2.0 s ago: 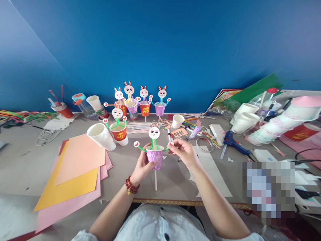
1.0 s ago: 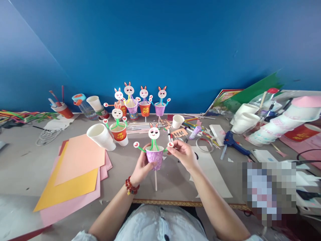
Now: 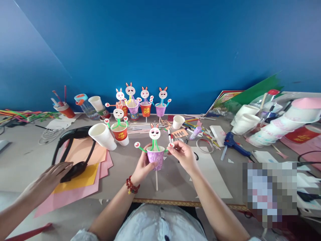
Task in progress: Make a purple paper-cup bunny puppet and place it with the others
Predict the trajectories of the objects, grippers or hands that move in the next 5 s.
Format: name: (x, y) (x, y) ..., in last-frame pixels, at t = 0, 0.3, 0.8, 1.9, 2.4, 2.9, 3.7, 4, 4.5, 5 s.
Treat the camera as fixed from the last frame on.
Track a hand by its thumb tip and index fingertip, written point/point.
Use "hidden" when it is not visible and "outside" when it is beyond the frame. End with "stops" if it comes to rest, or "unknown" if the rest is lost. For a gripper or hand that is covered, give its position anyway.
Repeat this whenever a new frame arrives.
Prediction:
purple paper-cup bunny puppet with green arms: (156, 158) (156, 158) (156, 159) (160, 171) (155, 170) (157, 166) (155, 153) (153, 152) (157, 157) (158, 158)
left hand: (157, 162)/(152, 145) (157, 162)/(152, 144) (157, 163)/(152, 144) (147, 146)/(153, 140) (150, 148)/(156, 143) (147, 142)/(154, 141) (155, 151)/(158, 140) (152, 150)/(157, 139) (158, 157)/(160, 145) (159, 157)/(160, 147)
right hand: (168, 148)/(170, 150) (167, 148)/(170, 150) (163, 153)/(165, 148) (163, 171)/(162, 157) (159, 169)/(158, 157) (160, 164)/(159, 153) (169, 151)/(169, 145) (184, 146)/(181, 146) (184, 142)/(182, 143) (182, 142)/(181, 142)

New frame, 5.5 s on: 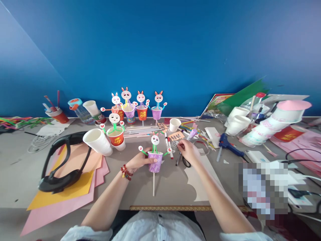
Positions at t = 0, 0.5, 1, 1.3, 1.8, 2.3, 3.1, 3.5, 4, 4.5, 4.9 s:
small pale crayon stub: hidden hidden hidden hidden hidden hidden (177, 158) (187, 153) (194, 146) (192, 147) (189, 147)
left hand: (157, 160)/(158, 152) (157, 160)/(157, 152) (157, 160)/(157, 152) (157, 160)/(157, 153) (157, 158)/(155, 153) (150, 144)/(147, 141) (176, 158)/(171, 161) (173, 149)/(172, 152) (174, 142)/(174, 143) (173, 143)/(172, 143) (172, 142)/(171, 143)
right hand: (179, 146)/(179, 146) (179, 145)/(179, 146) (178, 145)/(179, 147) (178, 144)/(178, 146) (178, 144)/(180, 147) (176, 150)/(176, 153) (180, 161)/(177, 163) (190, 155)/(188, 157) (197, 147)/(196, 149) (195, 147)/(195, 149) (192, 147)/(191, 149)

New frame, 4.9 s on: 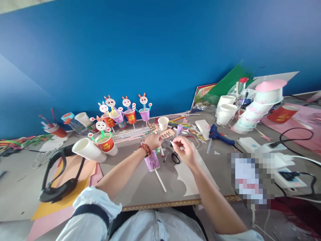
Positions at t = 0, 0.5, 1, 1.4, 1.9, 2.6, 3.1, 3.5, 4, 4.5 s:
purple paper-cup bunny puppet with green arms: (152, 161) (152, 161) (152, 161) (152, 161) (152, 161) (152, 161) (152, 161) (158, 158) (150, 167) (143, 169)
small pale crayon stub: (172, 143) (171, 142) (172, 143) (172, 142) (172, 143) (171, 143) (170, 144) (160, 150) (149, 162) (139, 172)
right hand: (174, 143)/(174, 145) (174, 143)/(174, 144) (174, 143)/(174, 145) (174, 143)/(174, 144) (174, 143)/(175, 145) (173, 143)/(174, 145) (170, 144)/(172, 146) (160, 150)/(162, 152) (149, 161)/(151, 163) (142, 171)/(143, 174)

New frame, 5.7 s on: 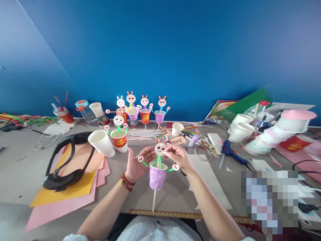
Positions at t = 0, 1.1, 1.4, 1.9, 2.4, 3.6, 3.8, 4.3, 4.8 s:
purple paper-cup bunny puppet with green arms: (157, 176) (165, 177) (166, 177) (164, 181) (163, 182) (164, 183) (164, 183) (163, 182) (162, 178)
small pale crayon stub: (165, 151) (168, 149) (170, 147) (171, 149) hidden hidden hidden (173, 147) hidden
left hand: (132, 147)/(153, 149) (160, 150)/(159, 150) (162, 150)/(160, 151) (163, 151)/(159, 153) (165, 153)/(161, 153) (165, 153)/(163, 154) (164, 153)/(163, 154) (163, 152)/(159, 153) (161, 149)/(156, 151)
right hand: (165, 152)/(166, 154) (169, 153)/(170, 155) (170, 154)/(171, 155) (174, 157)/(175, 157) (177, 156)/(175, 157) (177, 156)/(176, 157) (176, 155)/(175, 157) (173, 148)/(176, 150) (165, 151)/(168, 155)

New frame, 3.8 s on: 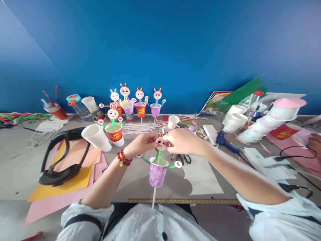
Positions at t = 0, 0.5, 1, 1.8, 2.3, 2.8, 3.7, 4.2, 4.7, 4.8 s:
purple paper-cup bunny puppet with green arms: (158, 173) (158, 172) (157, 168) (161, 167) stops
left hand: (159, 145)/(159, 145) (158, 143)/(154, 145) (155, 141)/(152, 144) (157, 145)/(156, 144) (157, 144)/(154, 145) (157, 144)/(154, 145) (157, 143)/(155, 145) (158, 145)/(156, 145) stops
right hand: (171, 146)/(170, 148) (167, 140)/(170, 141) (160, 143)/(163, 147) (163, 140)/(164, 144) (179, 141)/(178, 141) (176, 141)/(175, 140) (174, 138)/(176, 140) (159, 139)/(160, 141) (158, 141)/(157, 143) (157, 142)/(157, 144)

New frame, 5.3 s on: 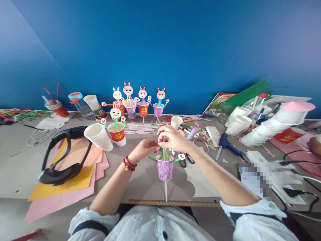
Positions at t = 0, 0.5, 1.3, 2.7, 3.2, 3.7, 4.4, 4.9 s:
left hand: (162, 147)/(161, 146) (162, 147)/(161, 146) (162, 145)/(159, 148) (163, 150)/(163, 147) (163, 150)/(162, 147) (160, 147)/(159, 144) (164, 149)/(161, 153) (165, 152)/(158, 156)
right hand: (160, 143)/(161, 144) (161, 142)/(160, 144) (171, 135)/(170, 129) (167, 147)/(168, 150) (165, 148)/(165, 149) (168, 145)/(167, 146) (170, 146)/(168, 151) (171, 148)/(170, 154)

